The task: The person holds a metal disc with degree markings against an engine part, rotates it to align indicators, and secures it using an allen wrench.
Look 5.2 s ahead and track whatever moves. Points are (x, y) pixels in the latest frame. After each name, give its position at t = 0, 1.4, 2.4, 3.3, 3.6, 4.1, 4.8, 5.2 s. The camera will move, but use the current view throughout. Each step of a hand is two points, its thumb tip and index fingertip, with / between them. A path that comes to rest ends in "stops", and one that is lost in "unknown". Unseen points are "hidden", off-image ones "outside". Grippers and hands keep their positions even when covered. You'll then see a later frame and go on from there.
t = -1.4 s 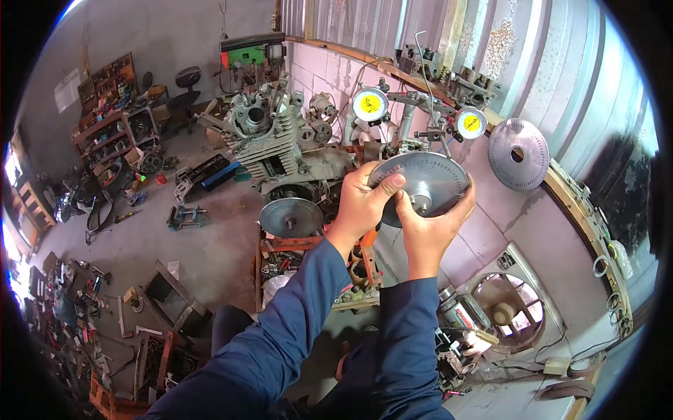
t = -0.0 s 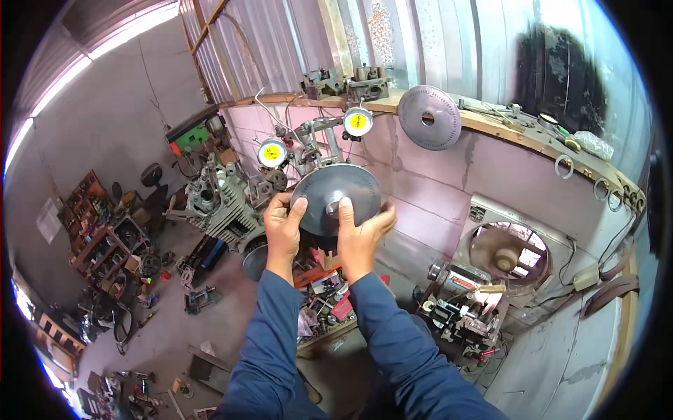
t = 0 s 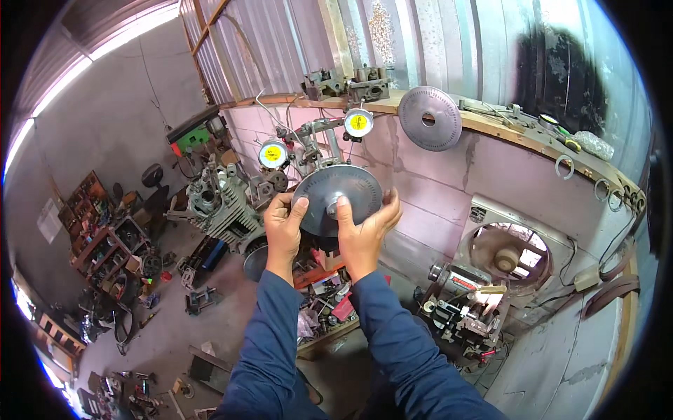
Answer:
left hand: (303, 201)/(301, 199) (288, 207)/(305, 201) (295, 198)/(305, 192) (310, 188)/(306, 197) (328, 195)/(319, 190) (331, 189)/(319, 189) stops
right hand: (337, 202)/(390, 192) (326, 207)/(377, 178) (325, 204)/(382, 186) (328, 199)/(383, 195) (328, 199)/(380, 197) (330, 196)/(375, 203) stops

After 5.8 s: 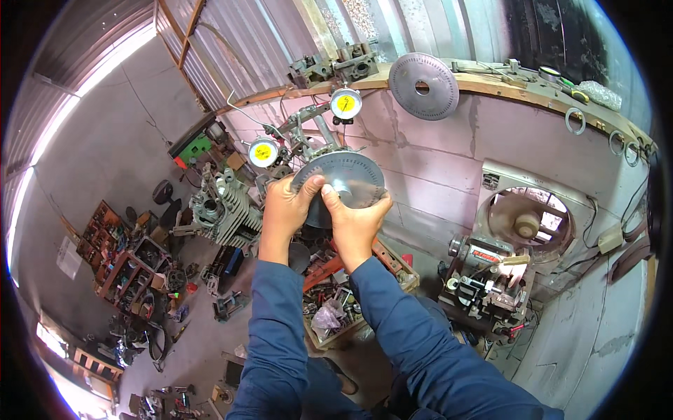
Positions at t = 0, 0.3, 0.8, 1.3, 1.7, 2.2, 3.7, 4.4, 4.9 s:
left hand: (322, 177)/(315, 181) (319, 178)/(313, 179) (319, 179)/(314, 180) (325, 176)/(319, 180) (325, 179)/(320, 178) (327, 179)/(321, 179) (323, 209)/(313, 190) (302, 201)/(300, 203) (333, 177)/(323, 167)
right hand: (327, 187)/(374, 185) (325, 189)/(377, 184) (326, 188)/(378, 182) (328, 187)/(375, 184) (330, 188)/(379, 181) (333, 186)/(378, 182) (333, 190)/(391, 170) (330, 184)/(377, 189) (330, 194)/(385, 161)

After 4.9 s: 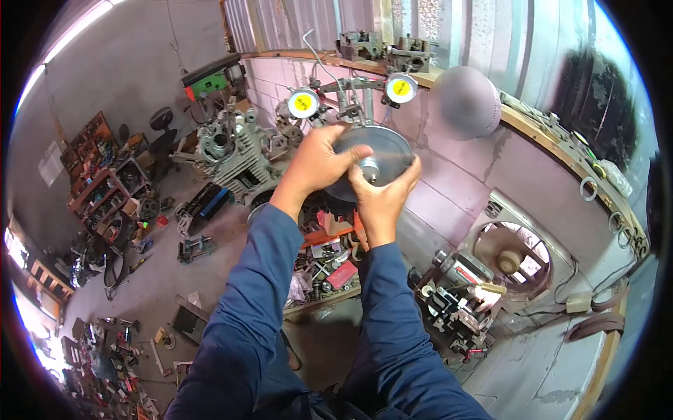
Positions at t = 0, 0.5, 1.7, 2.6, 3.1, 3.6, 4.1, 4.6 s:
left hand: (366, 151)/(357, 138) (337, 151)/(337, 153) (323, 162)/(330, 158) (328, 163)/(335, 167) stops
right hand: (354, 166)/(415, 155) (352, 171)/(411, 146) (355, 176)/(404, 133) (354, 172)/(416, 136) (352, 172)/(412, 138) stops

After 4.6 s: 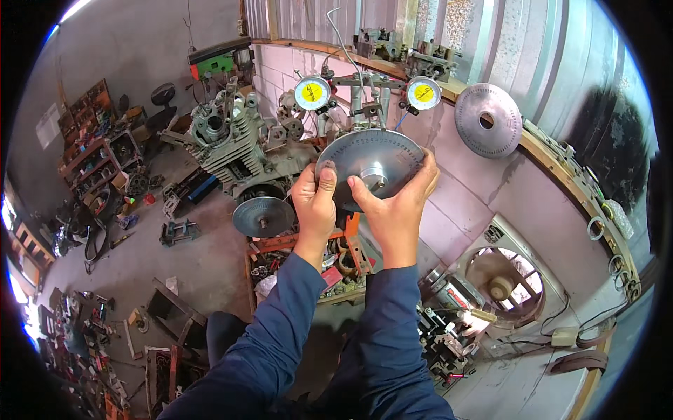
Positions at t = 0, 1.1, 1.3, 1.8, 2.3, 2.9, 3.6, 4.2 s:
left hand: (327, 168)/(335, 167) (326, 172)/(331, 178) (326, 174)/(329, 183) (324, 174)/(329, 183) (326, 177)/(329, 171) stops
right hand: (360, 179)/(424, 149) (364, 168)/(436, 160) (367, 160)/(421, 171) (366, 163)/(414, 170) (368, 165)/(436, 174) (360, 170)/(431, 165) (363, 168)/(434, 170) (367, 166)/(436, 169)

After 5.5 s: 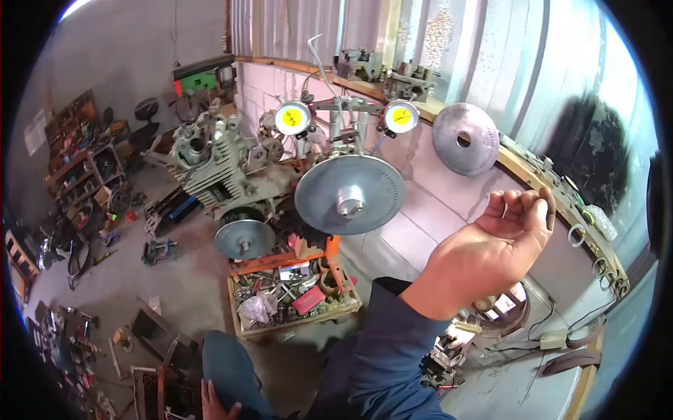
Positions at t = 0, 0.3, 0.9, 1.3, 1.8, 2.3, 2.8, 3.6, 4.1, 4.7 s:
left hand: (238, 402)/(212, 379) (236, 407)/(210, 386) (244, 409)/(216, 388) (247, 409)/(220, 388) (251, 412)/(220, 390) (247, 408)/(221, 387) (251, 411)/(223, 390) (257, 408)/(232, 388) (257, 409)/(234, 388) (263, 390)/(250, 371)
right hand: (537, 201)/(537, 182) (502, 315)/(469, 294) (541, 387)/(529, 393) (466, 196)/(451, 176) (393, 168)/(391, 171) (394, 165)/(391, 168) (342, 203)/(393, 146) (337, 201)/(402, 174) (342, 188)/(398, 185) (343, 188)/(406, 189)

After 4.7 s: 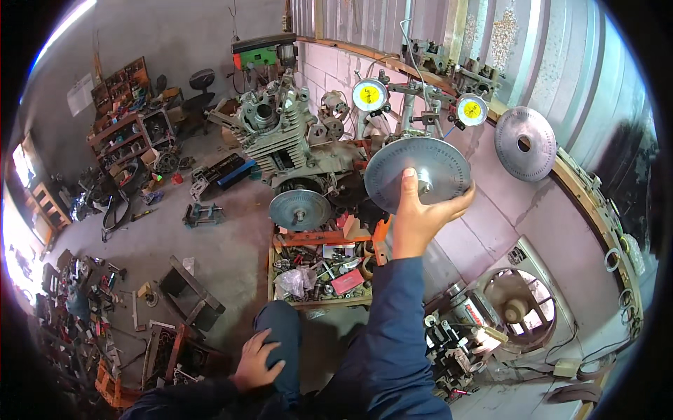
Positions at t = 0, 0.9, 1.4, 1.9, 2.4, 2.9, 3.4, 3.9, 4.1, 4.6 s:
left hand: (284, 363)/(276, 342) (405, 168)/(403, 160) (404, 166)/(405, 159) (402, 164)/(406, 156) (399, 164)/(403, 157) (398, 164)/(402, 157) (395, 163)/(398, 155) stops
right hand: (410, 170)/(468, 181) (407, 170)/(432, 169) (407, 168)/(435, 170) (411, 167)/(437, 175) (416, 167)/(440, 179) (419, 169)/(440, 181) stops

